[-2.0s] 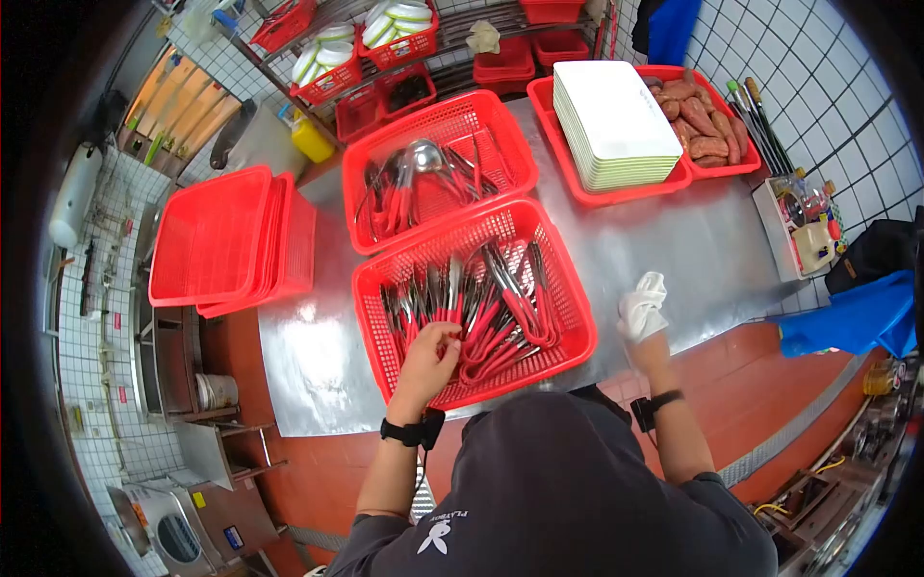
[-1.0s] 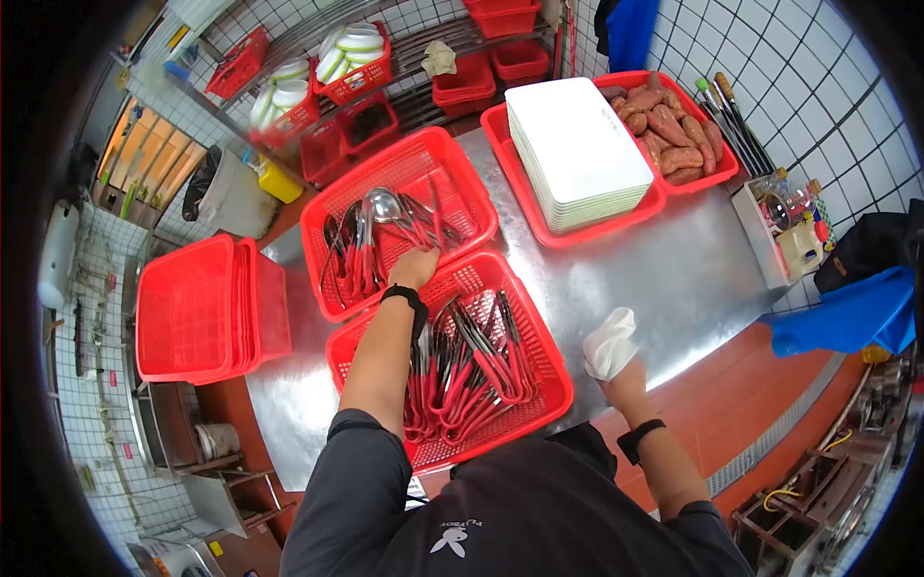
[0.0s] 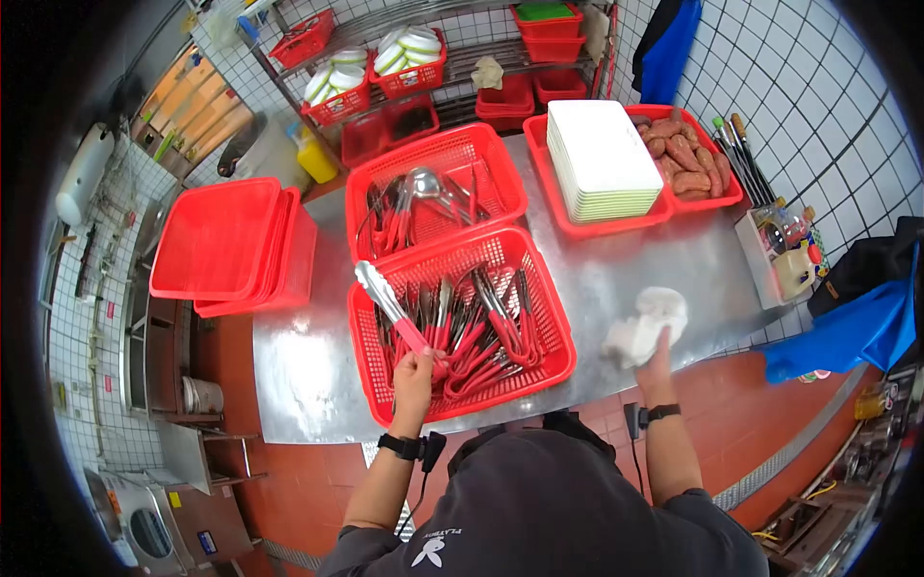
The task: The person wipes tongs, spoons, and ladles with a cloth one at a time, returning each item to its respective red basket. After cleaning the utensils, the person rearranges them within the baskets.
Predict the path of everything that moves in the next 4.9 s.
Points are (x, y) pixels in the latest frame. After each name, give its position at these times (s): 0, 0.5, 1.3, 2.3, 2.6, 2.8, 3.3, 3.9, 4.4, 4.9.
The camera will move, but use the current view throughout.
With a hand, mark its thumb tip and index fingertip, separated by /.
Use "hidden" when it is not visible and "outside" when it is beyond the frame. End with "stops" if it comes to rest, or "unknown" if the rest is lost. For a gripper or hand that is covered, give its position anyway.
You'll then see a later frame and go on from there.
white cloth: (647, 326) (545, 363) (620, 362) (553, 362) (551, 359) (572, 343) (656, 329) (606, 337) stops
red-handled steel tongs: (397, 313) (519, 324) (497, 360) (525, 394) (538, 381) (544, 379) (453, 331) (466, 321) (443, 328) (436, 318)
left hand: (430, 349)/(435, 357) (527, 412)/(503, 370) (483, 433)/(471, 396) (500, 454)/(515, 409) (515, 436)/(517, 401) (513, 430)/(510, 402) (479, 391)/(462, 374) (473, 356)/(452, 332) (442, 374)/(429, 340) (406, 321)/(393, 304)
right hand: (659, 327)/(643, 317) (541, 365)/(539, 332) (647, 367)/(615, 342) (540, 380)/(530, 354) (537, 352)/(538, 334) (560, 332)/(565, 319) (646, 327)/(647, 321) (597, 367)/(615, 342) stops

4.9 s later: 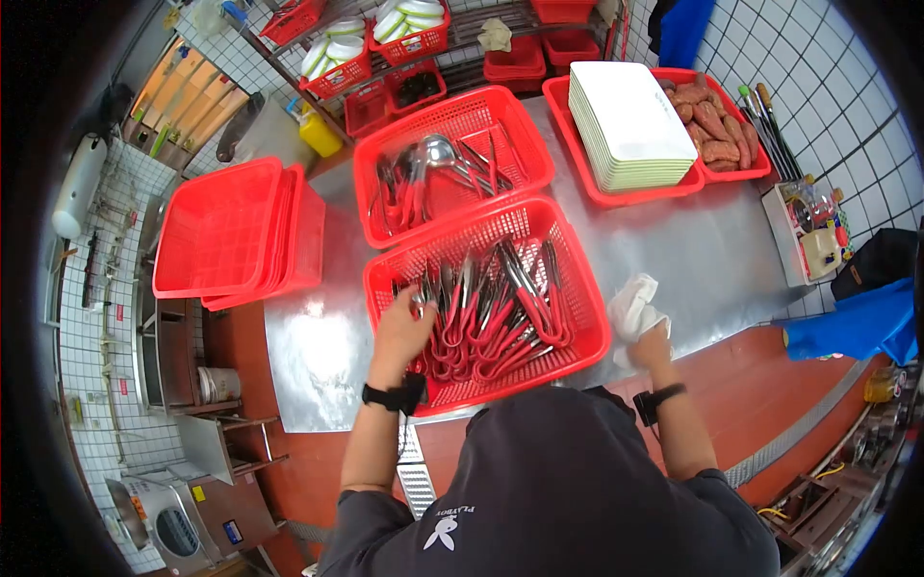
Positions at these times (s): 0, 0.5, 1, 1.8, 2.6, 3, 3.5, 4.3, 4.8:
white cloth: (635, 309) (637, 310) (638, 308) (646, 288) (613, 307) (618, 356) (562, 347) (618, 302) (555, 361)
long steel serving spoon: hidden (384, 179) (381, 182) (461, 274) (552, 350) (544, 374) (578, 326) (542, 358) (543, 383)
left hand: (430, 305)/(414, 287) (386, 195)/(374, 192) (372, 190)/(370, 195) (436, 358)/(450, 356) (506, 417)/(502, 409) (480, 414)/(476, 410) (522, 397)/(515, 393) (491, 395)/(481, 391) (493, 415)/(481, 413)
right hand: (630, 341)/(647, 311) (626, 346)/(639, 317) (624, 346)/(637, 317) (650, 278)/(642, 266) (594, 324)/(603, 298) (608, 383)/(609, 345) (570, 334)/(550, 317) (602, 336)/(605, 318) (598, 360)/(597, 356)

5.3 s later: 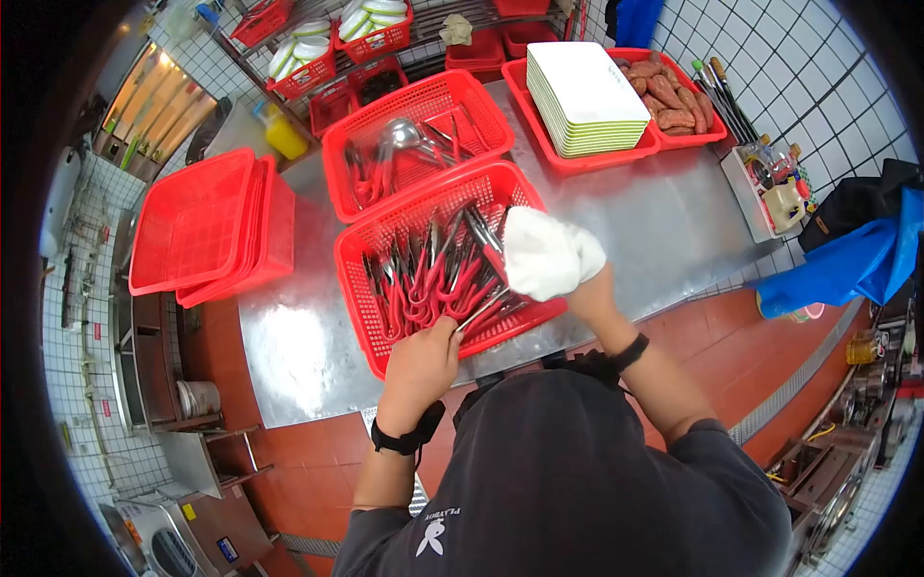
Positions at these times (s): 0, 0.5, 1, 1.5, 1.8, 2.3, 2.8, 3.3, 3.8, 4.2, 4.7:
white cloth: (549, 255) (579, 253) (564, 278) (675, 261) (621, 278) stops
long steel serving spoon: (502, 296) (529, 294) (547, 273) (459, 278) (402, 281) (378, 300) (390, 299) (380, 306) (374, 286) stops
left hand: (458, 336)/(449, 335) (495, 345)/(490, 347) (502, 350)/(499, 349) (438, 346)/(439, 343) (407, 342)/(406, 337) (388, 341)/(378, 330) (391, 342)/(379, 333) (388, 336)/(378, 328) (378, 319)/(386, 318) (365, 308)/(353, 300) (367, 202)/(359, 189)
right hand: (545, 264)/(558, 233) (578, 243)/(580, 227) (566, 275)/(554, 259) (641, 275)/(658, 256) (599, 320)/(619, 294) (595, 320)/(617, 298) (592, 317)/(617, 298) (592, 318)/(619, 300) (593, 313)/(617, 306) (592, 304)/(622, 289) (584, 293)/(614, 280)

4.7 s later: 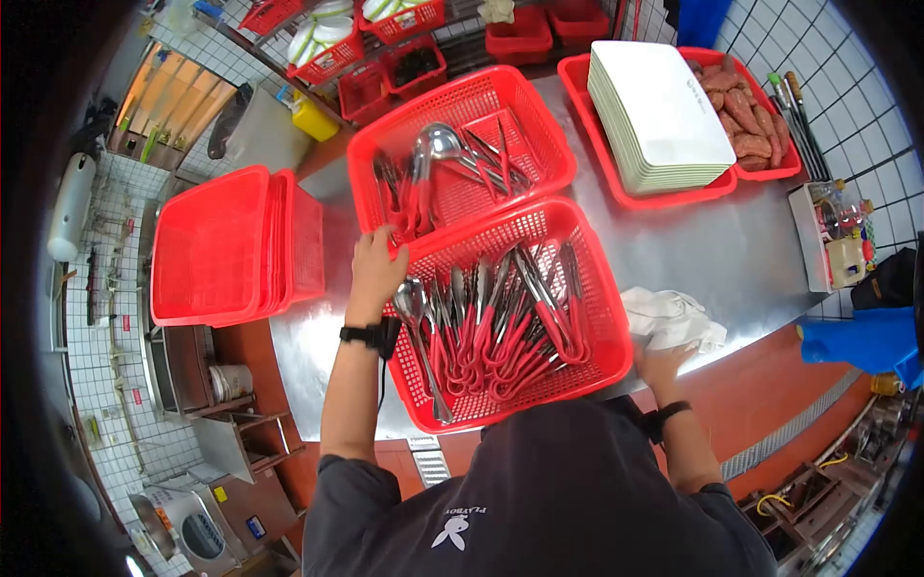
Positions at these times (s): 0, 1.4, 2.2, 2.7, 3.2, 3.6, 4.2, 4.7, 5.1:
white cloth: (671, 320) (679, 291) (603, 433) (614, 407) (581, 429) (733, 328) (662, 338) stops
steel tongs with bright red handles: hidden (358, 383) (578, 388) (554, 396) (594, 428) (584, 431) (512, 371) (485, 351) (493, 341)
left hand: (401, 247)/(390, 230) (417, 456)/(434, 444) (565, 469)/(558, 456) (540, 463)/(532, 454) (562, 486)/(565, 470) (538, 476)/(533, 469) (510, 433)/(500, 425) (463, 408)/(452, 406) (479, 391)/(465, 389)
right hand: (634, 344)/(666, 328) (687, 321)/(701, 307) (586, 420)/(585, 383) (643, 371)/(626, 346) (570, 446)/(571, 427) (730, 316)/(734, 297) (675, 346)/(701, 322) stops

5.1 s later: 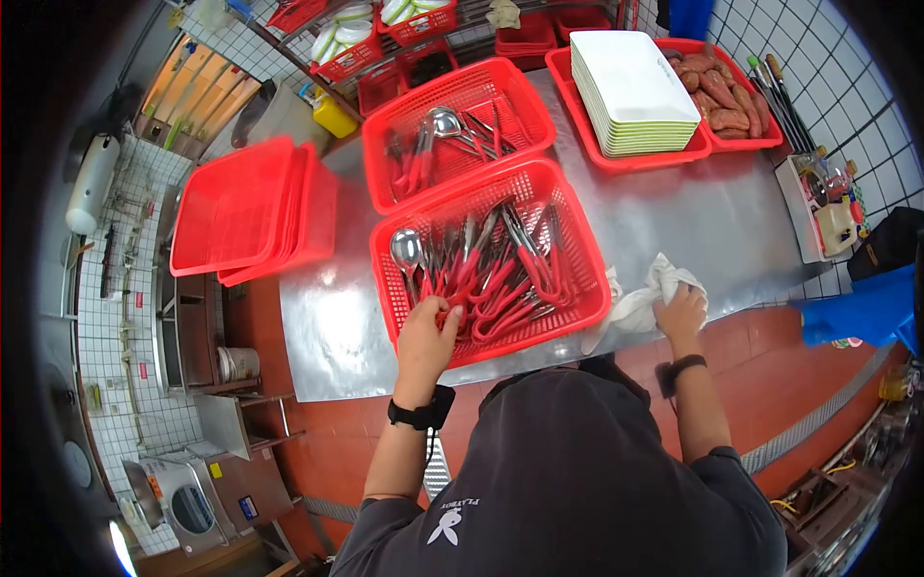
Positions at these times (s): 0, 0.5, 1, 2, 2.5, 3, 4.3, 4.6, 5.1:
steel tongs with bright red handles: (471, 264) (517, 258) (530, 252) (492, 253) (525, 256) stops
steel tongs with pinkish-red handles: hidden hidden hidden hidden hidden (403, 163) (393, 150) (364, 145) (370, 262)
left hand: (456, 310)/(444, 310) (508, 283)/(494, 278) (562, 302)/(551, 291) (534, 304)/(527, 290) (537, 295)/(530, 281) (543, 294)/(537, 277) (399, 175)/(390, 177) (364, 181)/(359, 179) (440, 293)/(444, 293)

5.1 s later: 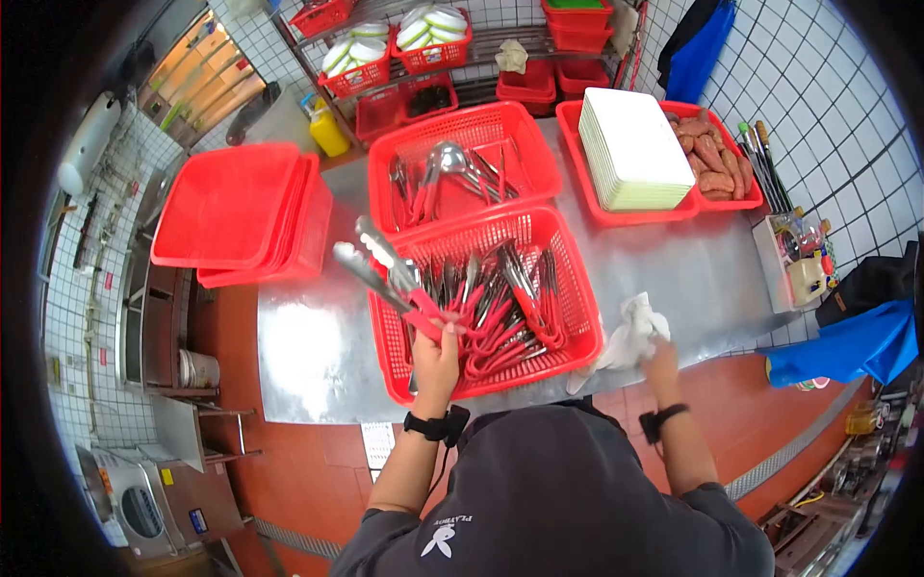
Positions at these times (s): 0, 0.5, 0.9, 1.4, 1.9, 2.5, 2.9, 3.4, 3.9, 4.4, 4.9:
white cloth: (628, 335) (691, 310) (588, 373) (577, 383) (678, 345) (608, 367) (690, 336) (658, 341) (660, 339) (658, 340) (660, 332)
steel tongs with pinkish-red handles: (396, 284) (490, 309) (562, 339) (585, 350) (537, 385) (592, 417) (514, 362) (537, 307) (566, 296) hidden hidden
left hand: (449, 324)/(452, 325) (503, 374)/(496, 360) (559, 410)/(558, 362) (565, 421)/(574, 376) (505, 442)/(508, 423) (540, 450)/(554, 427) (504, 427)/(502, 406) (511, 343)/(499, 325) (539, 331)/(536, 316) (436, 323)/(432, 315) (425, 209)/(421, 199)
right hand: (640, 356)/(653, 335) (677, 317)/(708, 286) (563, 362)/(557, 336) (562, 370)/(555, 346) (670, 335)/(671, 321) (597, 368)/(586, 358) (694, 328)/(709, 322) (628, 382)/(641, 354) (633, 371)/(640, 355) (628, 363)/(642, 344) (630, 362)/(640, 344)

